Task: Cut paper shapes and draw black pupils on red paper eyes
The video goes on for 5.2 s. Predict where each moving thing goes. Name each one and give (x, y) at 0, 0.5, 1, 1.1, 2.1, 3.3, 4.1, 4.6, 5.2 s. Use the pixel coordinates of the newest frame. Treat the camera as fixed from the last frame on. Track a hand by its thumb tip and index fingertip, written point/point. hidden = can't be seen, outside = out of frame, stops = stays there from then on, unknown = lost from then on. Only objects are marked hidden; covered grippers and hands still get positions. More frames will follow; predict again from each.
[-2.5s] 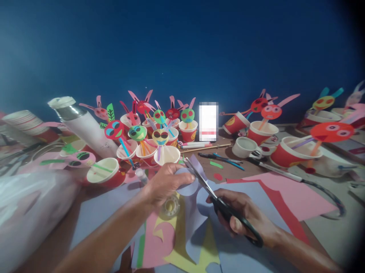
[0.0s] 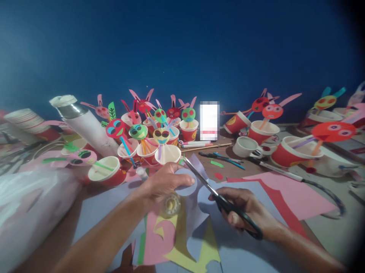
black-handled scissors: (220, 199) (230, 171) (249, 164) (249, 165) (252, 188) (239, 207) (233, 205) (227, 201) (258, 192)
lavender paper sheet: (208, 214) (230, 212) (236, 209) (237, 209) (219, 218) (208, 202) (209, 199) (219, 212) (226, 217)
lavender paper circle: (186, 182) (198, 179) (194, 174) (194, 174) (197, 176) (183, 168) (181, 166) (187, 175) (180, 167)
left hand: (195, 180)/(190, 181) (203, 174)/(203, 180) (193, 171)/(200, 166) (192, 172)/(198, 165) (204, 187)/(211, 167) (197, 161)/(193, 157) (191, 159)/(187, 163) (201, 170)/(195, 176) (193, 161)/(190, 168)
right hand: (225, 217)/(209, 202) (230, 183)/(221, 167) (249, 174)/(242, 163) (246, 178)/(243, 164) (251, 208)/(233, 179) (256, 226)/(227, 216) (245, 221)/(223, 214) (235, 213)/(217, 208) (254, 198)/(236, 183)

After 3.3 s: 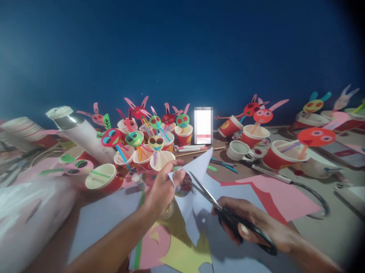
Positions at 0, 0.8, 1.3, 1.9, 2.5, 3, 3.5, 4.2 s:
black-handled scissors: (225, 214) (220, 211) (214, 207) (243, 197) (241, 179) (238, 186) (236, 183) (241, 187)
lavender paper sheet: (202, 206) (203, 203) (212, 216) (219, 220) (216, 219) (216, 219) (216, 219) (218, 226)
left hand: (188, 169)/(186, 164) (184, 167)/(180, 170) (192, 177)/(187, 183) (185, 169)/(182, 176) unknown
right hand: (239, 232)/(216, 222) (230, 227)/(213, 219) (220, 220)/(208, 214) (240, 204)/(226, 189) (251, 189)/(243, 176) (253, 196)/(246, 187) (245, 188)/(241, 179) (211, 182)/(208, 175)

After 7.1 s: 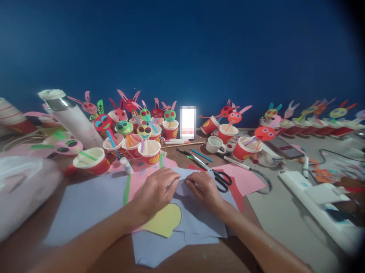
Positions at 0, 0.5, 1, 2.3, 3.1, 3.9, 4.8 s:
lavender paper circle: (184, 187) (185, 193) (189, 191) (188, 190) (190, 191) (202, 169) (192, 190)
left hand: (177, 182)/(182, 181) (166, 186)/(170, 187) (183, 217)/(181, 214) (197, 269)/(189, 219) (195, 272)/(198, 227) (188, 246)/(196, 233) (189, 244)/(195, 226)
right hand: (187, 181)/(187, 186) (189, 183)/(188, 188) (187, 181)/(190, 186) (191, 183)/(189, 181) (190, 185)/(191, 187) (209, 164)/(208, 166) (192, 182)/(193, 187)

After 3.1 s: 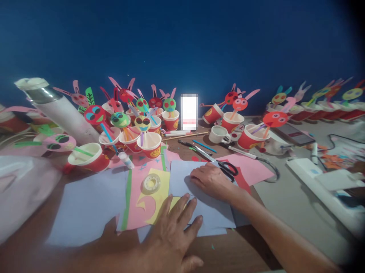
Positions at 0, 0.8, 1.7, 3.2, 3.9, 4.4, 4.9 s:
lavender paper circle: (194, 183) (207, 160) (196, 183) (191, 194) stops
left hand: (203, 264)/(204, 219) (194, 238)/(202, 224) (195, 236)/(201, 218) (196, 225)/(200, 222) stops
right hand: (194, 177)/(194, 179) (214, 155)/(212, 157) (196, 174)/(196, 179) (216, 155)/(213, 153) (195, 175)/(196, 172) (190, 188)/(192, 189) (197, 166)/(194, 170)

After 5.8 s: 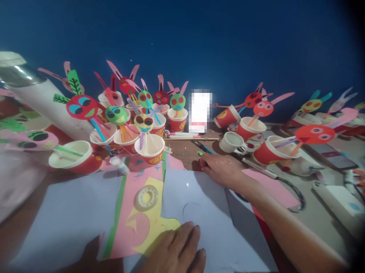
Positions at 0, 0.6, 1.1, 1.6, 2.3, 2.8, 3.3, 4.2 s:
small red paper circle: (202, 163) (193, 189) (176, 225) (189, 192) (191, 184) stops
small red paper circle: hidden (193, 189) (174, 226) (159, 223) (161, 227) (170, 239) (183, 204) (176, 211)
left hand: (197, 258)/(203, 251) (188, 244)/(195, 246) (180, 229)/(173, 245) (162, 215)/(160, 227) (162, 222)/(157, 233) (163, 240)/(164, 249) (180, 259)/(179, 259) (175, 250)/(176, 244)
right hand: (207, 165)/(203, 167) (195, 186)/(192, 187) (181, 228)/(175, 232) (193, 193)/(187, 195) (191, 199)/(185, 199) (173, 236)/(180, 249) (185, 204)/(192, 218) (189, 199)/(191, 205)

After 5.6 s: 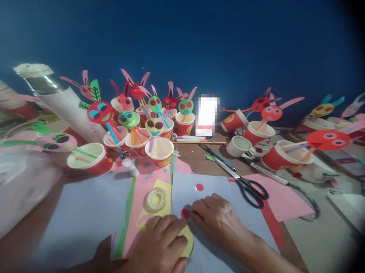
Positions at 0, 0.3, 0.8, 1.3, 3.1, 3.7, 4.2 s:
white marker pen: (271, 174) (271, 174) (271, 174) (268, 173) (219, 235) (288, 193) (242, 205)
black marker cap: (253, 165) (253, 165) (253, 165) (253, 164) (184, 254) hidden hidden
left hand: (188, 252)/(187, 244) (188, 253)/(187, 244) (187, 255)/(187, 246) (183, 255)/(186, 245) (192, 256)/outside unknown
right hand: (196, 209)/(199, 219) (195, 208)/(199, 218) (195, 208)/(197, 218) (256, 164)/(255, 163) (194, 255)/(189, 251) (254, 192)/(236, 201) (223, 196)/(212, 198)

